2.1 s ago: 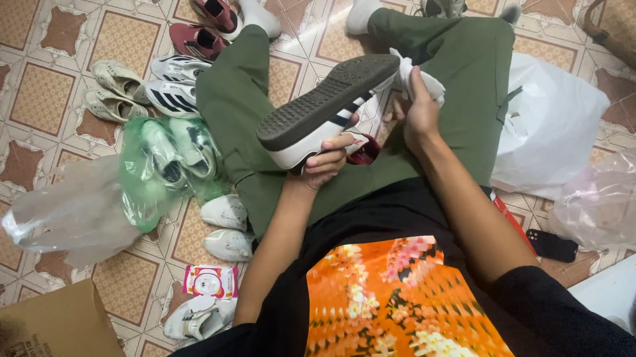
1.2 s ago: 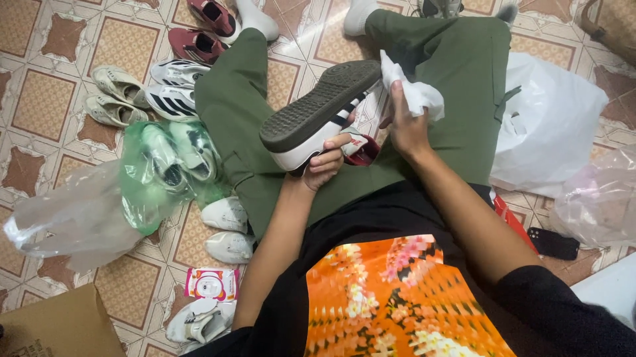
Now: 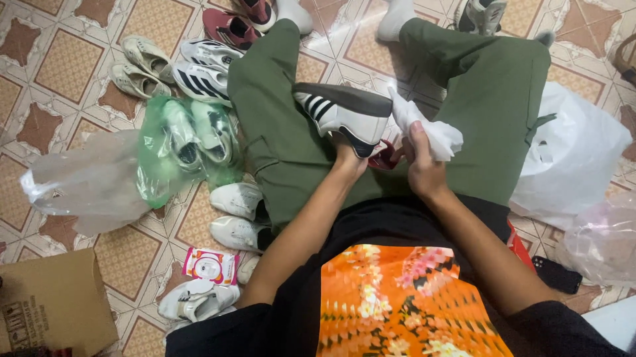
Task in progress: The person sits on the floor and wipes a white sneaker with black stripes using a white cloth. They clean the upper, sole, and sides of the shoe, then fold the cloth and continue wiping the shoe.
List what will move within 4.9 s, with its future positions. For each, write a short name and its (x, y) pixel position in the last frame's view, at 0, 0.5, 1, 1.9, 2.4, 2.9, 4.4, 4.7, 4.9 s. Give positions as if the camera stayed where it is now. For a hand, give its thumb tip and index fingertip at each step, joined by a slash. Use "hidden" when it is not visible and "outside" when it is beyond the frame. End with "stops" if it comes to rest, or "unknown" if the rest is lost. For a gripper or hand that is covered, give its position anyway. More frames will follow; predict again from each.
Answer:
white sneaker with black stripes: (344, 114) (325, 96) (350, 71) (323, 94) (349, 113) (350, 117) stops
white cloth: (425, 129) (421, 147) (419, 123) (406, 155) (403, 150) (433, 116) (427, 122) (415, 130) (409, 136)
left hand: (349, 117)/(363, 113) (362, 115)/(361, 111) (368, 112)/(340, 89) (343, 106)/(334, 92) (353, 115)/(365, 111) (359, 123)/(364, 125) (358, 124)/(368, 124) (355, 124)/(366, 125) (351, 125)/(363, 127)
right hand: (413, 126)/(403, 132) (388, 131)/(397, 141) (396, 104)/(391, 134) (379, 160)/(388, 145) (372, 154)/(380, 142) (404, 121)/(412, 130) (407, 110)/(413, 114) (402, 115)/(407, 121) (398, 122)/(403, 130)

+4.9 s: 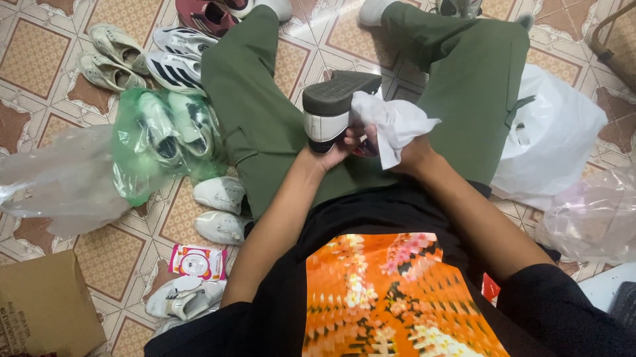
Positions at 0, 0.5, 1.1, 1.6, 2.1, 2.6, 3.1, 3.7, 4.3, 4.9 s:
white sneaker with black stripes: (335, 107) (333, 107) (328, 71) (347, 72) (362, 73) (383, 85) (374, 101) (374, 125) (370, 144) (328, 137)
white cloth: (392, 122) (399, 139) (392, 132) (400, 116) (414, 118) (461, 120) (466, 142) (498, 160) (466, 154) (363, 131)
left hand: (334, 112)/(346, 114) (337, 118)/(342, 112) (339, 99)/(316, 80) (334, 97)/(325, 81) (320, 93)/(329, 76) (326, 96)/(341, 81) (314, 113)/(328, 100) (311, 138)/(343, 116) (327, 153)/(354, 136) (338, 153)/(348, 146)
right hand: (379, 107)/(386, 116) (380, 113)/(385, 127) (373, 116)/(377, 137) (373, 107)/(373, 122) (384, 96)/(395, 85) (446, 110)/(441, 118) (435, 126)/(460, 100) (464, 156)/(469, 149) (434, 154)/(436, 149) (363, 156)/(372, 142)

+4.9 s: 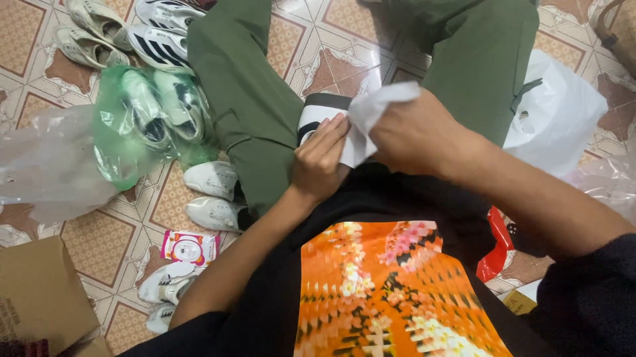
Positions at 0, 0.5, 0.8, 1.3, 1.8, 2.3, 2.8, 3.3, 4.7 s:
white sneaker with black stripes: (333, 119) (380, 135) (384, 134) (379, 129) (378, 127) (388, 112) (386, 59) (381, 62) (337, 28)
white cloth: (370, 114) (315, 79) (369, 77) (475, 131) (470, 126) (486, 137) (415, 73) (385, 106) outside
left hand: (343, 137)/(354, 130) (336, 142)/(359, 129) (340, 138)/(354, 135) (338, 136)/(358, 120) (338, 135)/(358, 116) (341, 106)/(361, 88) (358, 75)/(361, 69) (357, 71)/(356, 71) (319, 22)/(318, 38)
right hand: (368, 141)/(378, 126) (318, 113)/(350, 108) (379, 108)/(397, 106) (460, 149)/(428, 126) (461, 158)/(448, 120) (484, 176)/(464, 122) (405, 94)/(408, 79) (364, 128)/(374, 110) outside/(458, 4)

